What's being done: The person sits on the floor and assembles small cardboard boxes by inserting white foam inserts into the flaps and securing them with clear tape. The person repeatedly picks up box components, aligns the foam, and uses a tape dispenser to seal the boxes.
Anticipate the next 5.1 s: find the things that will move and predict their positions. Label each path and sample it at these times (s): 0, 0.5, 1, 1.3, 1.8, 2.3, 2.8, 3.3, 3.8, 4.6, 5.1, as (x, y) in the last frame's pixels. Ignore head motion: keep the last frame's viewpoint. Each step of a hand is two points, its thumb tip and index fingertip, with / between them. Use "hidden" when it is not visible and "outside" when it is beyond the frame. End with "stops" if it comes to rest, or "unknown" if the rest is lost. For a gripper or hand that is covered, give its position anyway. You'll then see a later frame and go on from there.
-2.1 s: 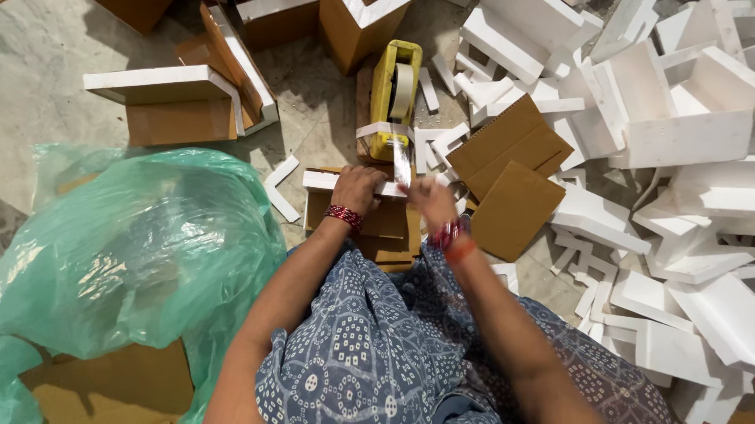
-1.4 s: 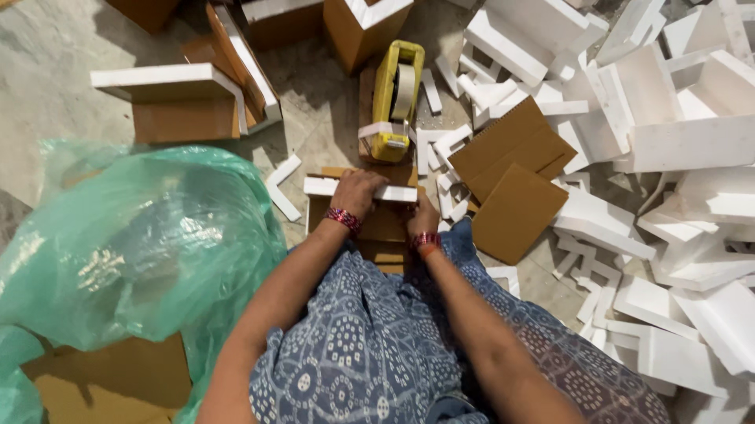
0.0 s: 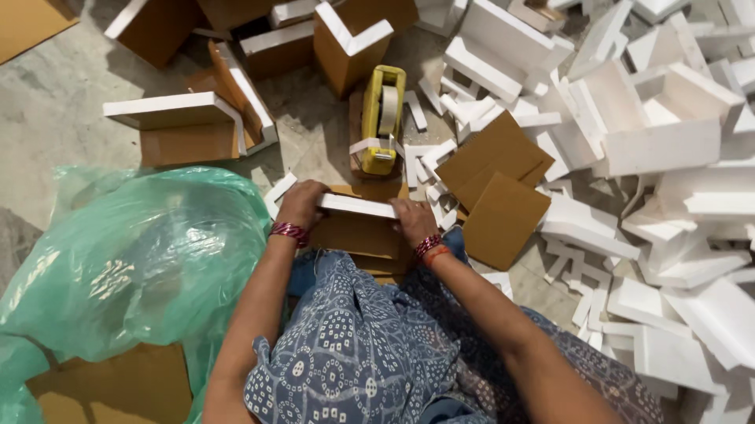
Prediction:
cardboard-covered foam corner piece: (355, 226) (390, 220) (405, 223) (404, 221) (389, 233) (393, 230) (389, 235) (400, 225) (372, 222) (356, 219) (358, 216)
left hand: (323, 211)/(324, 195) (359, 207)/(361, 186) (365, 211)/(370, 189) (370, 216)/(366, 191) (369, 220)/(364, 202) (366, 215)/(359, 194) (371, 225)/(362, 208) (387, 214)/(372, 191) (371, 200)/(373, 190) (364, 195)/(367, 199) (363, 204)/(372, 194)
right hand: (396, 224)/(393, 202) (383, 141)/(389, 147) (374, 230)/(375, 233) (376, 226)/(375, 221) (381, 183)/(387, 183) (376, 197)/(386, 193) (391, 230)/(386, 209) (412, 223)/(421, 223) (397, 149)/(403, 145) (386, 149)/(390, 156) (391, 229)/(389, 232)

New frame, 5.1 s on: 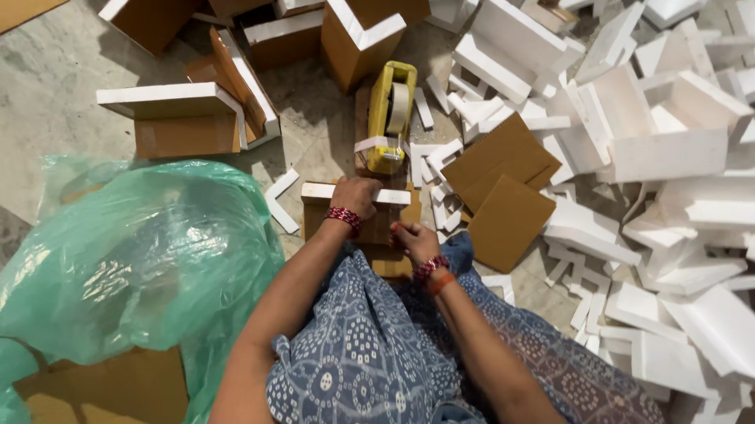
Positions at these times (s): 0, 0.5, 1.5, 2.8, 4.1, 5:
cardboard-covered foam corner piece: (363, 214) (362, 219) (363, 227) (408, 226) (386, 230) (417, 204)
left hand: (369, 202)/(378, 192) (366, 211)/(379, 195) (367, 204)/(373, 202) (366, 210)/(374, 191) (374, 216)/(364, 191) (340, 231)/(340, 204)
right hand: (396, 228)/(393, 231) (406, 216)/(406, 210) (398, 199)/(403, 202) (376, 231)/(373, 233) (369, 199)/(380, 193) (455, 203)/(449, 196)

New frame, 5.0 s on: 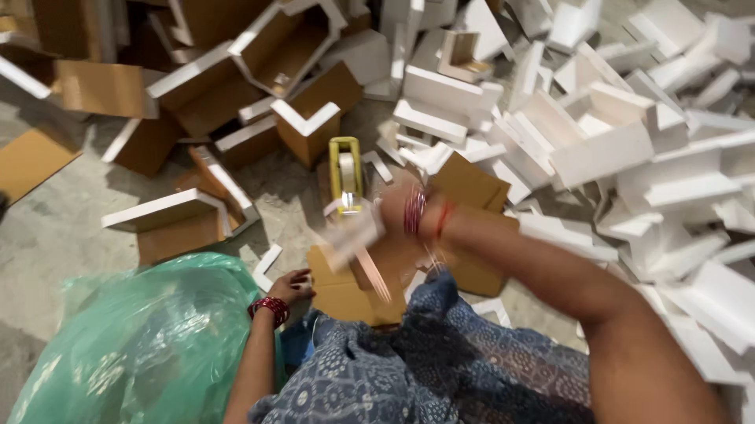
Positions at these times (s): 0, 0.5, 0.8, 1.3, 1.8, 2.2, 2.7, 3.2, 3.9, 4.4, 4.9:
white L-shaped foam insert: (563, 239) (522, 220) (561, 214) (377, 265) (384, 261) (367, 282) (336, 268) (333, 261) (335, 269) (350, 269) (350, 267)
creased brown cardboard sheet: (348, 292) (348, 292) (348, 292) (350, 298) (339, 291) (345, 252) (335, 247) (324, 242) (327, 251) (342, 245) (342, 244)
brown cardboard liner sheet: (484, 261) (484, 261) (484, 261) (484, 261) (484, 261) (484, 261) (484, 261) (484, 261) (484, 261) (484, 261) (462, 236)
left hand: (316, 292)/(312, 268) (318, 284)/(310, 255) (326, 293)/(317, 253) (313, 286)/(307, 250) (315, 294)/(303, 258) (303, 256)/(298, 237) (311, 253)/(310, 251) (354, 408)/(362, 407) (311, 276)/(302, 248) (328, 272)/(323, 253) (328, 271)/(324, 253)
right hand: (408, 233)/(401, 228) (531, 218)/(532, 202) (561, 243)/(579, 237) (419, 277)/(421, 233) (422, 266)/(422, 246) (402, 267)/(392, 253) (370, 243)/(359, 222) (363, 255)/(363, 237) (367, 249)/(352, 233) (396, 231)/(395, 212) (478, 238)/(480, 220)

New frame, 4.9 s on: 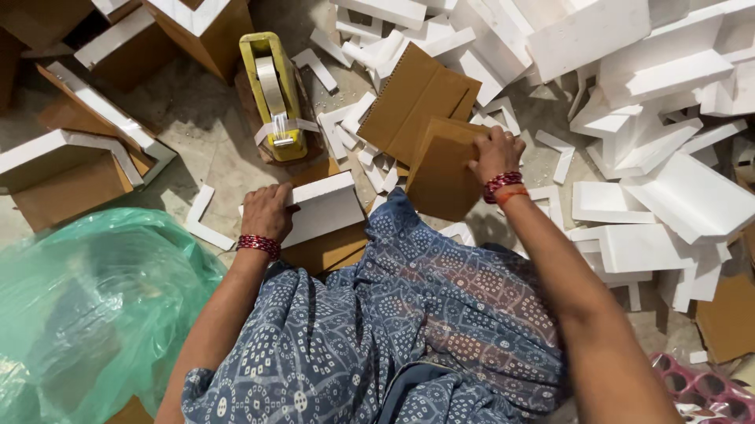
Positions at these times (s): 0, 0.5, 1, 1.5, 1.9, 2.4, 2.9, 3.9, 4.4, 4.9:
white L-shaped foam insert: (321, 205) (320, 190) (320, 180) (310, 188) (310, 188) (308, 189) (298, 189) (295, 184) (306, 188) (311, 198)
brown cardboard liner sheet: (451, 168) (360, 214) (316, 212) (315, 217) (317, 218) (313, 219) (304, 219) (298, 217) (313, 221) (316, 224)
left hand: (297, 208)/(291, 187) (297, 206)/(293, 184) (310, 215)/(299, 180) (288, 191)/(289, 185) (290, 193)/(292, 188) (287, 195)/(289, 188) (294, 196)/(298, 176) (291, 195)/(296, 176) (292, 206)/(297, 182) (296, 206)/(302, 184)
right hand: (469, 167)/(474, 146) (410, 209)/(413, 192) (353, 206)/(356, 194) (356, 210)/(372, 178) (356, 203)/(370, 162) (353, 191)/(334, 166) (333, 194)/(322, 157) (345, 201)/(345, 198) (357, 183)/(356, 172) (339, 172)/(345, 172)

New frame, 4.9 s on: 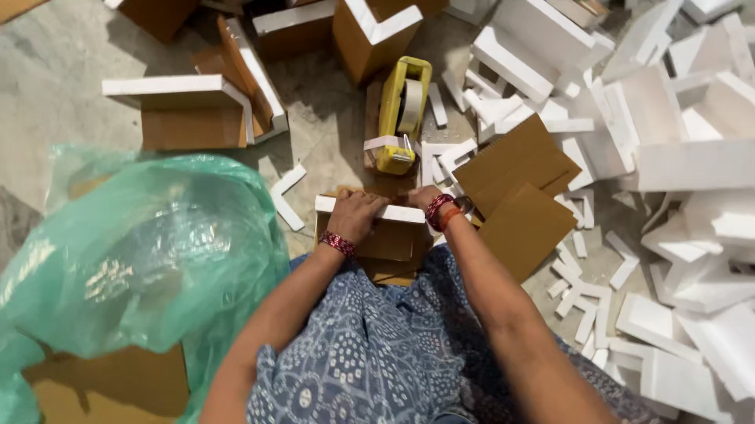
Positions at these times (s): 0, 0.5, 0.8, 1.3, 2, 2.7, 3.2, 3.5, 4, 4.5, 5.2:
white L-shaped foam insert: (380, 212) (382, 217) (369, 215) (410, 217) (420, 221) (400, 218) (401, 214) (395, 204) (400, 195) (383, 186) (388, 195)
brown cardboard liner sheet: (383, 239) (381, 246) (367, 243) (402, 248) (422, 246) (404, 248) (404, 245) (399, 248) (399, 238) (360, 205) (389, 231)
left hand: (373, 217)/(387, 199) (373, 219)/(384, 210) (334, 222)/(339, 205) (382, 222)/(382, 200) (386, 228)/(384, 207) (385, 222)/(383, 210) (375, 211)/(377, 199) (381, 212)/(374, 194) (397, 209)/(404, 179) (409, 189)/(414, 190) (403, 190)/(411, 181)
right hand: (407, 196)/(412, 198) (408, 219)/(414, 206) (416, 228)/(407, 211) (413, 153)/(417, 154) (387, 235)/(388, 232) (391, 191)/(398, 188) (400, 200)/(401, 192) (407, 222)/(407, 201) (443, 231)/(449, 226) (425, 124)/(425, 123) (428, 223)/(428, 214)

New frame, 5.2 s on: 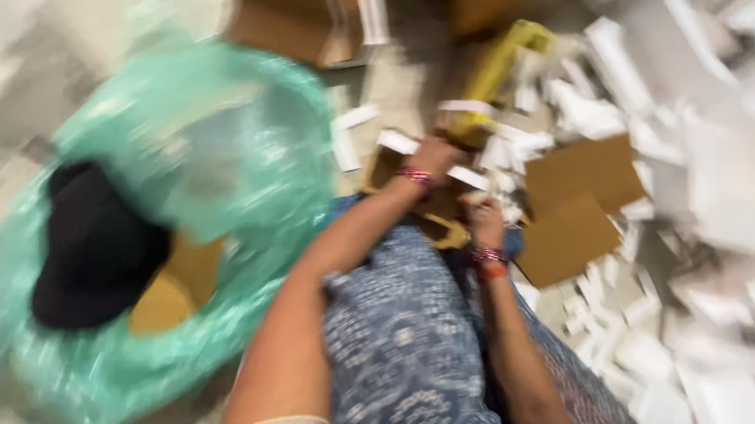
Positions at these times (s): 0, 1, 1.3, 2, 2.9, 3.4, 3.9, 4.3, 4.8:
white L-shaped foam insert: (439, 165) (439, 165) (431, 168) (451, 146) (501, 184) (475, 187) (479, 195) (464, 187) (454, 197)
brown cardboard liner sheet: (425, 200) (433, 195) (422, 202) (443, 186) (479, 202) (468, 211) (476, 220) (453, 217) (443, 224)
left hand: (455, 166)/(467, 161) (437, 179)/(456, 159) (439, 169)/(450, 165) (471, 152)/(474, 154) (467, 168)/(483, 147) (435, 177)/(455, 157) (447, 183)/(456, 160) (443, 189)/(446, 167) (436, 189)/(444, 169)
right hand: (463, 208)/(467, 199) (476, 153)/(474, 156) (460, 171)/(460, 167) (470, 189)/(478, 163) (533, 133)/(524, 137) (440, 197)/(436, 197) (446, 204)/(445, 204) (474, 150)/(470, 153) (474, 184)/(482, 189)

